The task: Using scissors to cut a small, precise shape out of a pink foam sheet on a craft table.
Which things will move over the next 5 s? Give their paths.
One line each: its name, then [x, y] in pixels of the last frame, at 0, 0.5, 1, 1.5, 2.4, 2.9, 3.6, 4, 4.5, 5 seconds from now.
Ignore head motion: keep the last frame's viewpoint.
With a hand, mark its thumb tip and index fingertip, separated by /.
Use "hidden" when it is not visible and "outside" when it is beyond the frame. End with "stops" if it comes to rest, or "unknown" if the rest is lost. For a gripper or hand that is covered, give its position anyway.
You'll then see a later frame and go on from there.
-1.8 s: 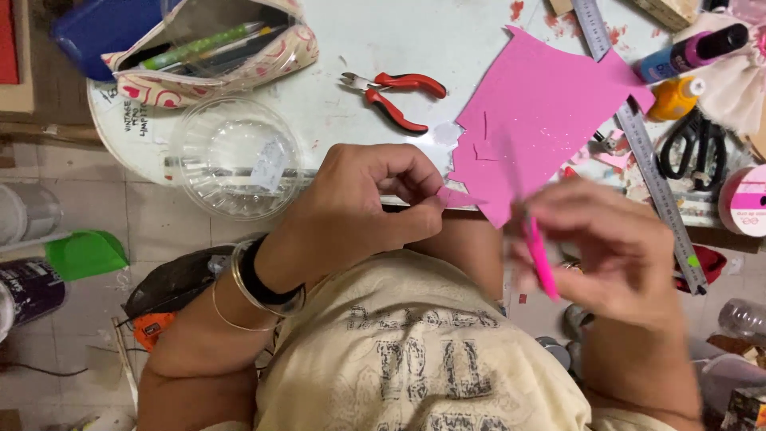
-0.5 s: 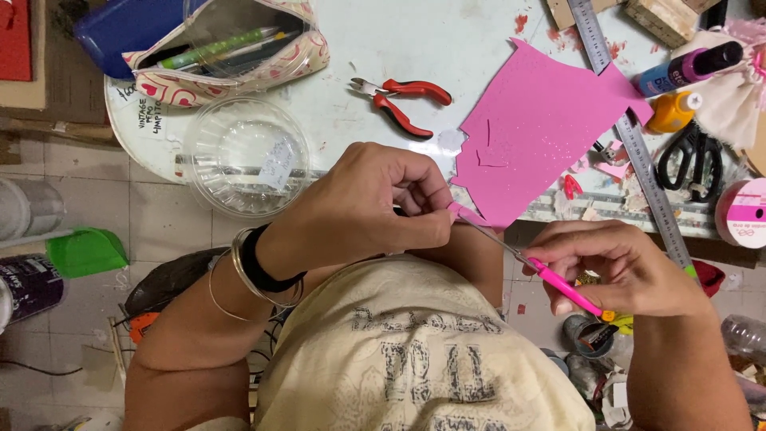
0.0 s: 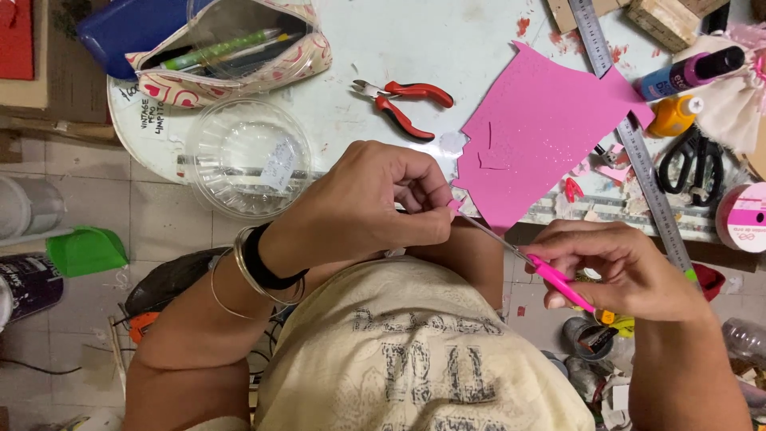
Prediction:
pink-handled scissors: [528, 257] [530, 258] [542, 166] [500, 147] [476, 123] [488, 148] [534, 147] [545, 181] [478, 228] [504, 217]
small pink foam star: [455, 207] [458, 206] [467, 203] [443, 197] [409, 188] [433, 192] [452, 180] [449, 181] [447, 191] [435, 183]
left hand: [447, 228]/[444, 231] [445, 224]/[445, 226] [447, 218]/[452, 225] [432, 212]/[436, 218] [404, 200]/[409, 206] [424, 202]/[422, 198] [447, 186]/[443, 190] [444, 192]/[438, 191] [441, 204]/[438, 197] [433, 185]/[431, 186]
right hand: [549, 294]/[522, 252] [550, 300]/[523, 254] [485, 216]/[530, 174] [455, 207]/[495, 157] [439, 175]/[469, 133] [438, 203]/[485, 153] [482, 196]/[512, 154] [497, 251]/[517, 177] [470, 287]/[453, 197] [481, 278]/[481, 214]

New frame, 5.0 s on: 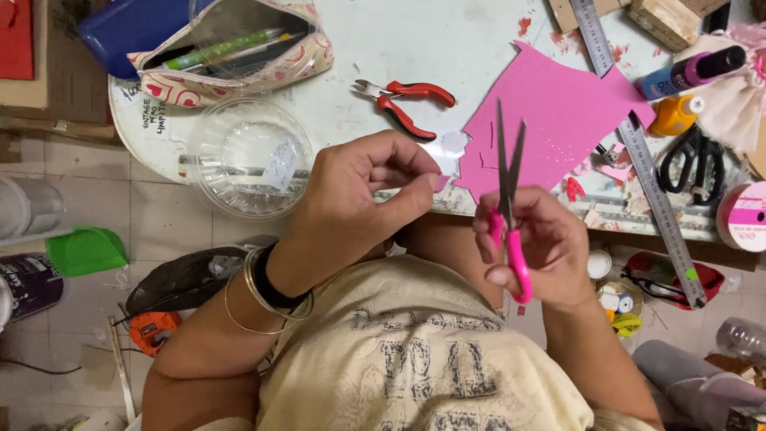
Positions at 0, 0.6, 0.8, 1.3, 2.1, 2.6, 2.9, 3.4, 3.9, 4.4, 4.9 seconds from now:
pink-handled scissors: [509, 215] [473, 258] [521, 216] [527, 168] [490, 244] [498, 257] [502, 259] [504, 260] [504, 262] [501, 254] [499, 242]
small pink foam star: [440, 182] [449, 184] [454, 189] [467, 201] [456, 185] [462, 185] [464, 186] [468, 190] [469, 193] [481, 201] [486, 209]
left hand: [439, 184]/[437, 184] [451, 186]/[444, 188] [453, 194]/[447, 195] [462, 211]/[473, 201] [454, 191]/[448, 195] [459, 195]/[443, 206] [460, 197]/[448, 206] [458, 201]/[454, 206] [464, 201]/[457, 204] [473, 205]/[472, 207] [477, 216]/[480, 214]
right hand: [485, 277]/[486, 213] [454, 289]/[465, 265] [475, 252]/[500, 229] [469, 205]/[507, 179] [487, 288]/[491, 271] [488, 296]/[493, 261] [492, 299]/[495, 267] [490, 298]/[496, 268] [492, 299]/[497, 272] [492, 320]/[477, 251] [490, 306]/[478, 238]

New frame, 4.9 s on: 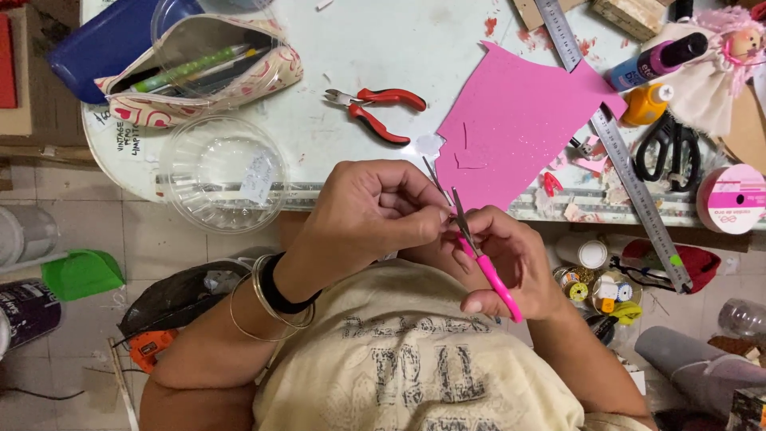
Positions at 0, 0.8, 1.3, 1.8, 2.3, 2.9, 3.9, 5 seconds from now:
pink-handled scissors: [472, 243] [471, 240] [485, 212] [525, 159] [506, 150] [496, 150] [510, 148] [528, 164]
small pink foam star: [452, 212] [450, 213] [446, 195] [448, 188] [443, 194] [440, 198] [443, 191] [428, 187]
left hand: [443, 220]/[447, 217] [441, 219]/[446, 213] [440, 197]/[435, 198] [441, 198]/[442, 192] [435, 197]/[433, 200] [432, 205]/[432, 207] [437, 194]/[435, 192] [421, 190]/[418, 194]
right hand: [465, 307]/[452, 240] [464, 300]/[460, 237] [459, 280]/[464, 220] [456, 189]/[493, 168] [453, 196]/[492, 160] [449, 199]/[481, 160] [451, 196]/[480, 160] [476, 214]/[500, 175]

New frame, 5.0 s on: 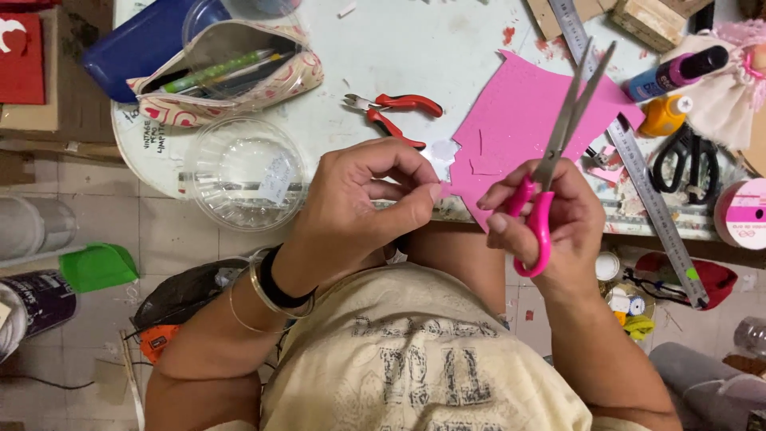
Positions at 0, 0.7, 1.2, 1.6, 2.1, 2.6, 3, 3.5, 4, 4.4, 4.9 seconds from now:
pink-handled scissors: [545, 171] [516, 165] [524, 165] [531, 165] [507, 249] [510, 261] [511, 261] [511, 261] [508, 257] [510, 250] [517, 178]
small pink foam star: [445, 190] [459, 201] [463, 202] [464, 194] [430, 199] [435, 214] [437, 216] [438, 216] [439, 213] [437, 204] [445, 196]
left hand: [439, 193]/[435, 197] [453, 199]/[450, 205] [454, 197]/[456, 204] [453, 197]/[452, 199] [434, 205]/[428, 203] [435, 215]/[432, 218] [435, 221]/[437, 220] [436, 220]/[435, 220] [433, 217]/[434, 220] [437, 208]/[435, 208] [440, 200]/[437, 206]
right hand: [491, 219]/[516, 181] [458, 206]/[485, 181] [463, 205]/[486, 179] [461, 199]/[492, 175] [505, 298]/[498, 259] [513, 311]/[498, 265] [511, 309]/[499, 269] [511, 307]/[499, 268] [507, 300]/[508, 263] [511, 306]/[501, 258] [446, 209]/[494, 186]

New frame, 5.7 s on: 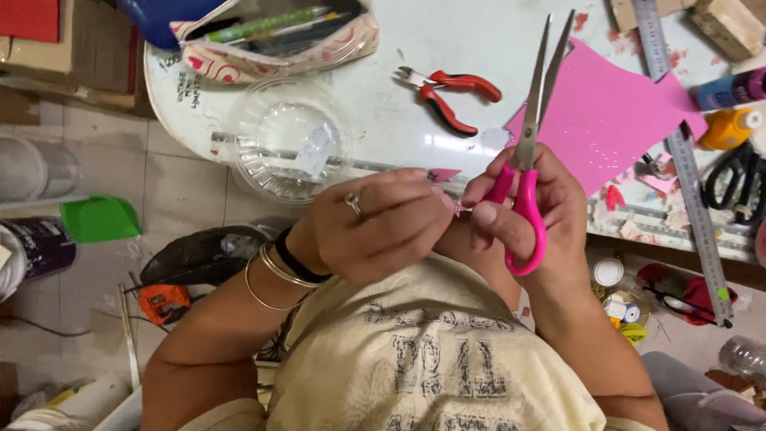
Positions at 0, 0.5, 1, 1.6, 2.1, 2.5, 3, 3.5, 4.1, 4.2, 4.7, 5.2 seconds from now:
pink-handled scissors: [524, 158] [480, 131] [293, 109] [283, 130] [523, 163] [614, 234] [624, 269] [597, 274] [564, 268] [558, 264] [562, 251] [571, 242]
small pink foam star: [460, 208] hidden hidden hidden [306, 146] stops
small pink foam square: [542, 132] [542, 132] [542, 132] [542, 132] [542, 132] [542, 132] [542, 132] [552, 131] [563, 131] [575, 133] [608, 168] [595, 196]
left hand: [445, 206]/[446, 208] [369, 219]/[359, 214] [263, 186]/[241, 160] [285, 189]/[259, 162] [291, 202]/[259, 175] [384, 200]/[385, 193] [506, 146]/[507, 131] [551, 120]/[561, 94] [549, 131]/[563, 121] [557, 120]/[570, 126] [606, 174]/[596, 149] [587, 199]/[572, 174]
right hand: [476, 205]/[493, 175] [435, 176]/[456, 151] [297, 142]/[299, 107] [297, 147]/[286, 114] [462, 134]/[462, 142] [546, 269]/[593, 207] [571, 274]/[605, 263] [552, 289]/[590, 265] [534, 291]/[553, 264] [533, 293]/[547, 267] [547, 295]/[540, 256] [555, 285]/[551, 239]

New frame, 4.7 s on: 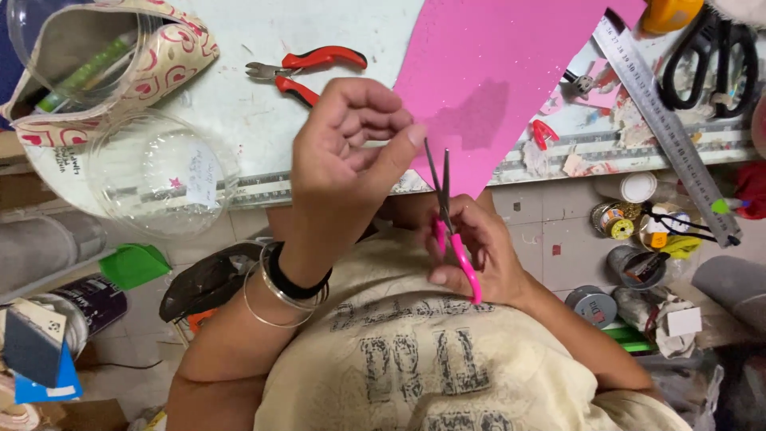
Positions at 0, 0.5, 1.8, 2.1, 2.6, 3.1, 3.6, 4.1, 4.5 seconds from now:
pink-handled scissors: [448, 221] [457, 208] [464, 203] [468, 202] [468, 213] [476, 214] stops
small pink foam square: [421, 129] [439, 160] [448, 154] [435, 153] [451, 165] [474, 173] [479, 177] stops
left hand: [421, 136]/[397, 110] [432, 165]/[402, 142] [440, 159]/[423, 156] [429, 156]/[426, 149] [448, 169]/[445, 158] [472, 177]/[452, 162] [471, 183]/[440, 170] [474, 184]/[439, 177] [472, 185]/[438, 179]
right hand: [433, 278]/[430, 231] [441, 264]/[439, 209] [445, 247]/[447, 217] [450, 250]/[447, 215] [460, 272]/[451, 217] [468, 273]/[449, 215] [477, 281]/[453, 221] [474, 279]/[457, 225] [474, 276]/[457, 233]

